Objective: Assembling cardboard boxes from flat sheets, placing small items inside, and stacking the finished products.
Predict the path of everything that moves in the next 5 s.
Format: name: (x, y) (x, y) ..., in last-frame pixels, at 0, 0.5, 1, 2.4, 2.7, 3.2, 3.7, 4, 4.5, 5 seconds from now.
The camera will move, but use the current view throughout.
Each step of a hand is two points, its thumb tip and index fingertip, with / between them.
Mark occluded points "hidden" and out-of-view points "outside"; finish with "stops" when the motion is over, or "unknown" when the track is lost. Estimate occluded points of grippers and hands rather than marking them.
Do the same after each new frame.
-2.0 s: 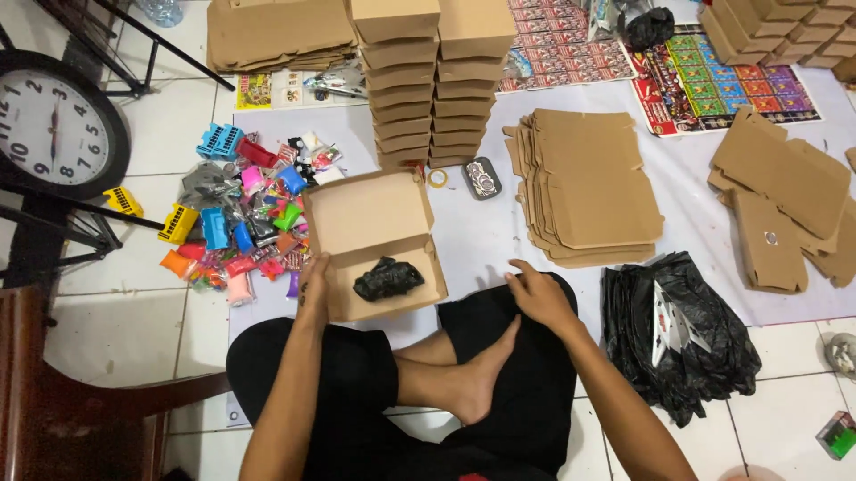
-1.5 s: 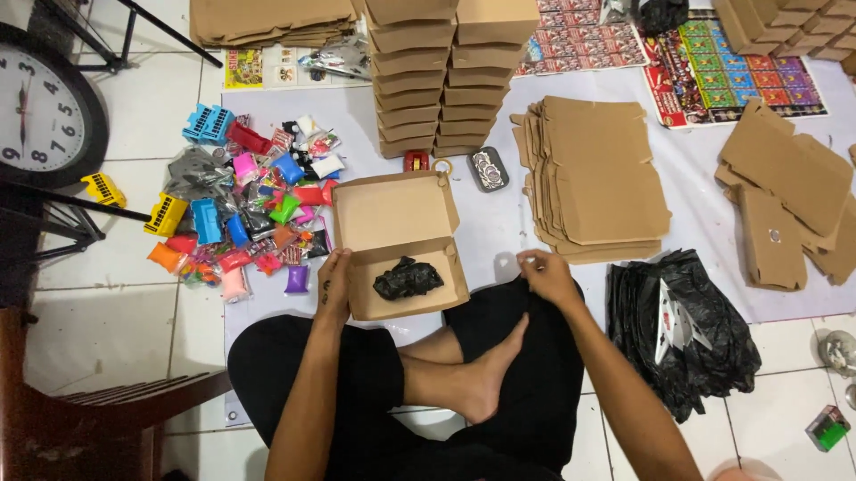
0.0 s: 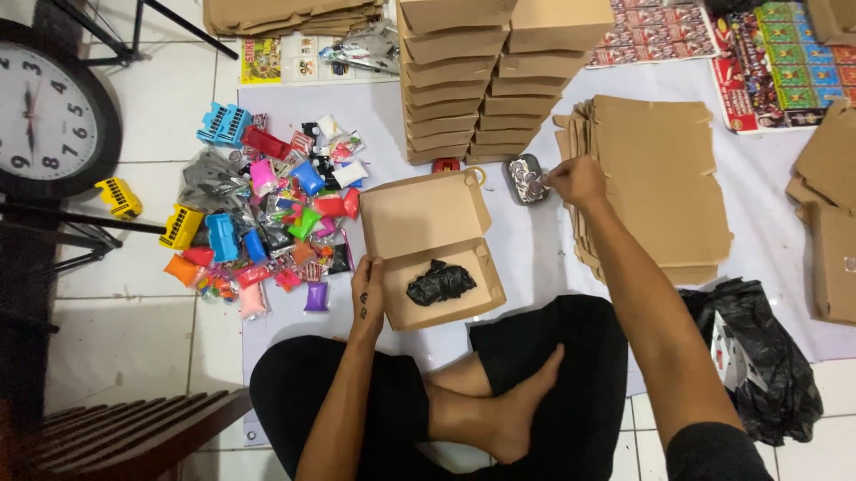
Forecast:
brown cardboard box with round logo: (429, 249) (446, 244) (454, 273) (520, 342) (522, 344) (544, 373) (565, 389) (588, 372) (624, 329) (615, 321)
small black plastic bundle: (440, 283) (449, 289) (467, 324) hidden hidden hidden hidden hidden hidden hidden
small round logo sticker: (539, 183) (465, 293) (482, 324) hidden hidden hidden hidden hidden hidden hidden
left hand: (376, 260)/(386, 257) (380, 263)/(389, 259) (373, 296)/(386, 296) (415, 339)/(396, 308) (411, 350)/(396, 320) (415, 367)/(431, 337) (441, 378)/(470, 318) (502, 319)/(524, 286) (462, 237)/(447, 224) (433, 178)/(426, 187)
right hand: (550, 181)/(550, 179) (467, 299)/(463, 275) (544, 311)/(544, 301) (652, 299)/(603, 292) (659, 311)/(609, 310) (682, 394)/(608, 340) (581, 416)/(640, 368) (606, 406)/(612, 386) (632, 363)/(646, 341) (628, 363)/(643, 339)

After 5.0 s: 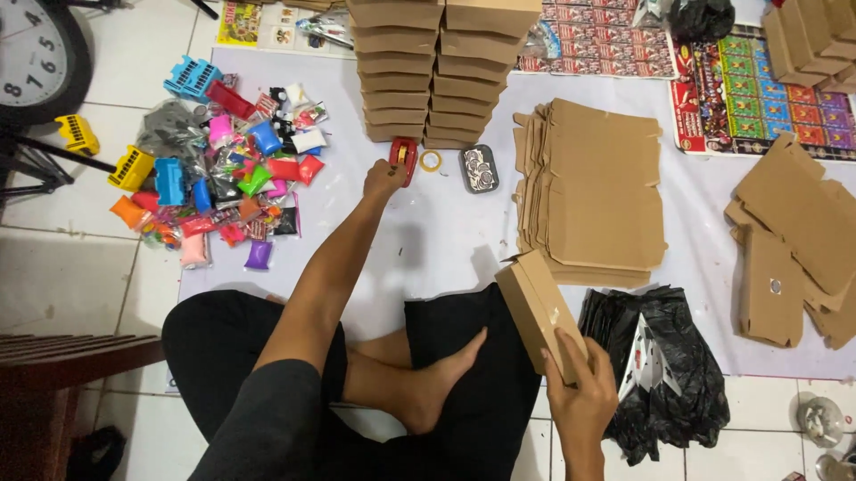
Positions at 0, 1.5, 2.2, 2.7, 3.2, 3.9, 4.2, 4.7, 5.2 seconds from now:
brown cardboard box with round logo: (540, 314) (497, 280) (469, 296) (452, 334) (444, 348) (458, 342) (462, 343) (467, 344) (462, 350)
piece of clear tape: hidden (393, 197) (359, 268) (431, 371) (423, 380) (436, 374) (439, 370) (456, 368) (454, 366)
left hand: (399, 165)/(393, 174) (392, 194)/(392, 194) (364, 266)/(351, 222) (420, 368)/(414, 318) (406, 372)/(401, 338) (420, 361)/(414, 327) (424, 359)/(412, 322) (446, 369)/(421, 311) (441, 371)/(427, 308)
right hand: (547, 356)/(564, 333) (514, 324)/(517, 301) (495, 333)/(490, 323) (492, 365)/(475, 375) (481, 384)/(464, 388) (486, 384)/(468, 388) (487, 383)/(470, 387) (493, 388)/(479, 394) (488, 394)/(476, 395)

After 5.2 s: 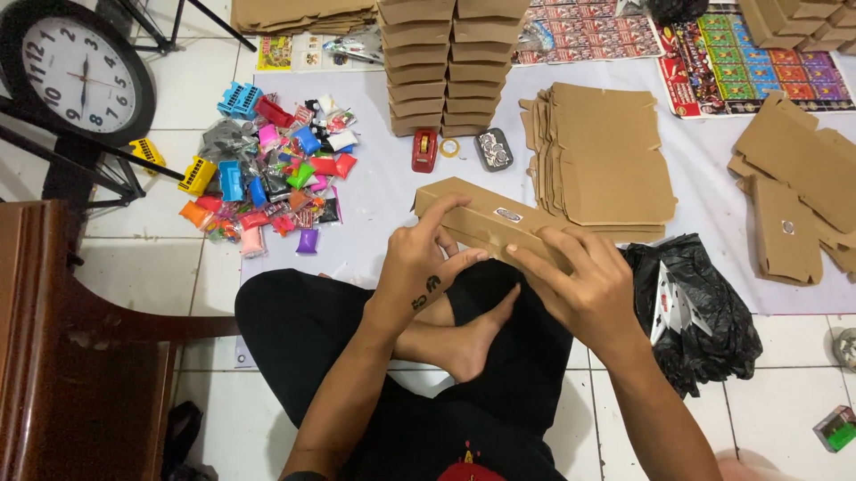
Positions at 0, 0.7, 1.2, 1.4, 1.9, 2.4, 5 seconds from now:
brown cardboard box with round logo: (498, 224) (489, 229) (472, 251) (477, 237) outside outside hidden
left hand: (482, 252)/(466, 198) (386, 225)/(409, 205) (408, 239)/(416, 194) (404, 220)/(402, 183) (370, 153)/(352, 116) outside outside
right hand: (523, 256)/(514, 251) (517, 273)/(505, 265) (528, 258)/(530, 217) (522, 243)/(521, 217) outside outside unknown

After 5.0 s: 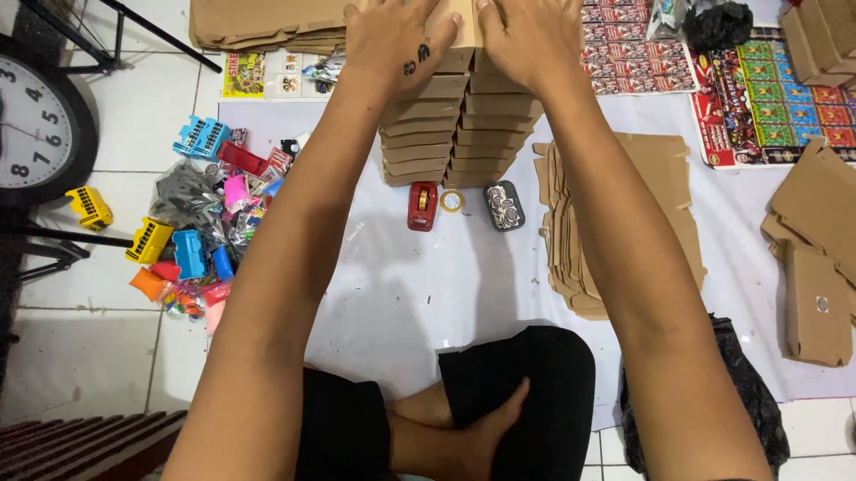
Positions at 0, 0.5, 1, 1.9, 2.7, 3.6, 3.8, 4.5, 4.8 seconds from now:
brown cardboard box with round logo: hidden (512, 32) (541, 57) stops
flat die-cut cardboard box sheet: (642, 216) (642, 216) (642, 216) (642, 216) (642, 216) (632, 215) (635, 212) (652, 264) (517, 401)
left hand: (450, 19)/outside (449, 13)/(429, 10) (407, 19)/outside (360, 333)/(354, 325) (351, 331)/(343, 332) (350, 331)/(342, 336) (350, 331)/(341, 338) (403, 335)/(388, 315) (445, 371)/(453, 363)

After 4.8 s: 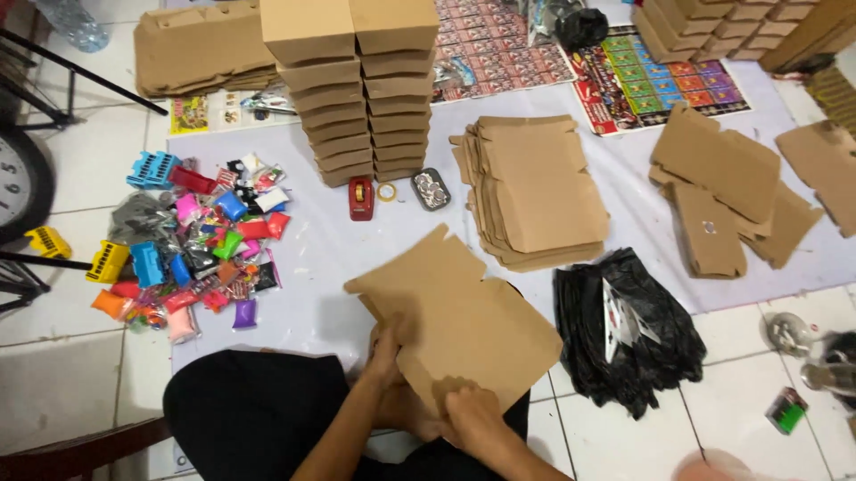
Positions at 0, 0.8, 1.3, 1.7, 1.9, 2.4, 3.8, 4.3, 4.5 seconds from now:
flat die-cut cardboard box sheet: (457, 325) (384, 260) (384, 256) (451, 304) (409, 320) (392, 311) (361, 330) (351, 322) (357, 331)
left hand: (395, 319)/(405, 318) (331, 315)/(303, 276) (340, 309)/(324, 282) (423, 330)/(440, 311) (422, 285)/(447, 298) (419, 303)/(427, 298) (449, 337)/(440, 307) (445, 324)/(438, 304) (421, 320)/(414, 304)
right hand: (445, 423)/(458, 412) (502, 269)/(510, 296) (510, 278)/(515, 284) (480, 296)/(484, 304) (454, 311)/(465, 318) (462, 287)/(465, 298) (448, 296)/(447, 303) (455, 296)/(456, 298) (459, 295)/(463, 300)

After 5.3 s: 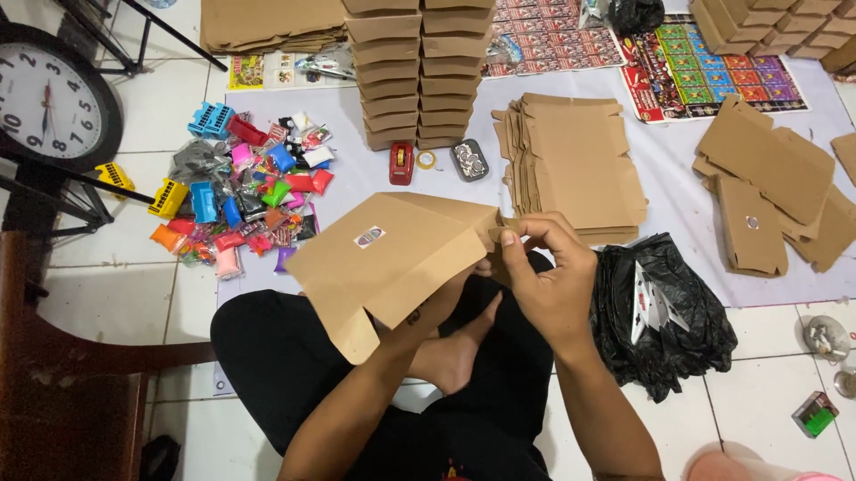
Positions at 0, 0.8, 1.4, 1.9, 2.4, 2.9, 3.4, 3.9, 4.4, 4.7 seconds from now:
flat die-cut cardboard box sheet: (412, 261) (424, 277) (441, 281) (495, 296) (498, 300) (509, 296) (536, 266) (537, 263) (528, 266) (526, 269)
left hand: (438, 283)/(437, 276) (464, 285)/(471, 287) (495, 283)/(508, 291) (532, 290)/(550, 297) (560, 288)/(572, 299) (574, 295)/(574, 305) (574, 293)/(564, 301) (568, 288)/(565, 296) (567, 284)/(568, 292) (571, 282)/(571, 288)
right hand: (506, 229)/(507, 237) (511, 238)/(512, 252) (529, 286)/(525, 295) (567, 294)/(560, 294) (569, 302)/(562, 302) (577, 299)/(574, 305) (572, 297)/(569, 300) (574, 299)/(572, 303) (579, 298)/(578, 298) (579, 290)/(578, 291)

